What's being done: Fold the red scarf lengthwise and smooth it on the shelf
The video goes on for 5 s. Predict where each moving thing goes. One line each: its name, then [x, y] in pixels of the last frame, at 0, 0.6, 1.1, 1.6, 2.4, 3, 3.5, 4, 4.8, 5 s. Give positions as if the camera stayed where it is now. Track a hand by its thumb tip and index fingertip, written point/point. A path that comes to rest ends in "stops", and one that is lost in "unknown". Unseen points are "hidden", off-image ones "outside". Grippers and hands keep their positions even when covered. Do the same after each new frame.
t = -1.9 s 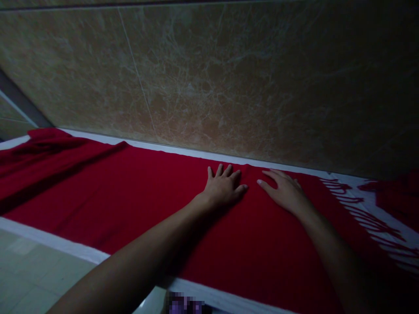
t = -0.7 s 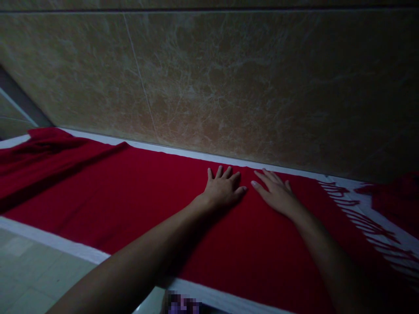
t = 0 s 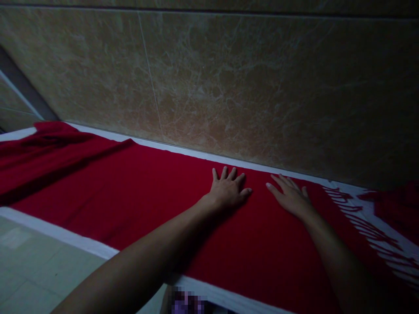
right hand: [268, 183]/[270, 176] [270, 181]/[270, 175] [260, 185]/[258, 177] [288, 190]/[286, 181] [285, 196]/[281, 187] [314, 236]/[301, 217] unknown

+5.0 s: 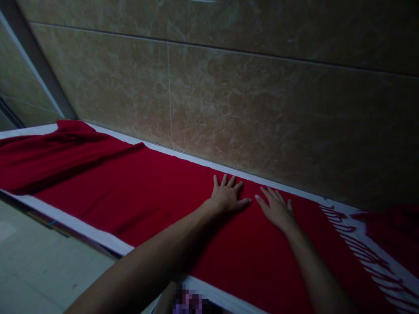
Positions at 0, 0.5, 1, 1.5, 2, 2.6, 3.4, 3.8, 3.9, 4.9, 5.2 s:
left hand: [254, 200]/[242, 182] [229, 189]/[222, 175] [178, 164]/[172, 155] stops
right hand: [257, 195]/[260, 188] [256, 195]/[258, 187] [256, 194]/[260, 187] [256, 195]/[260, 188] [260, 193]/[259, 187] [265, 190]/[264, 186] [277, 197]/[266, 186] stops

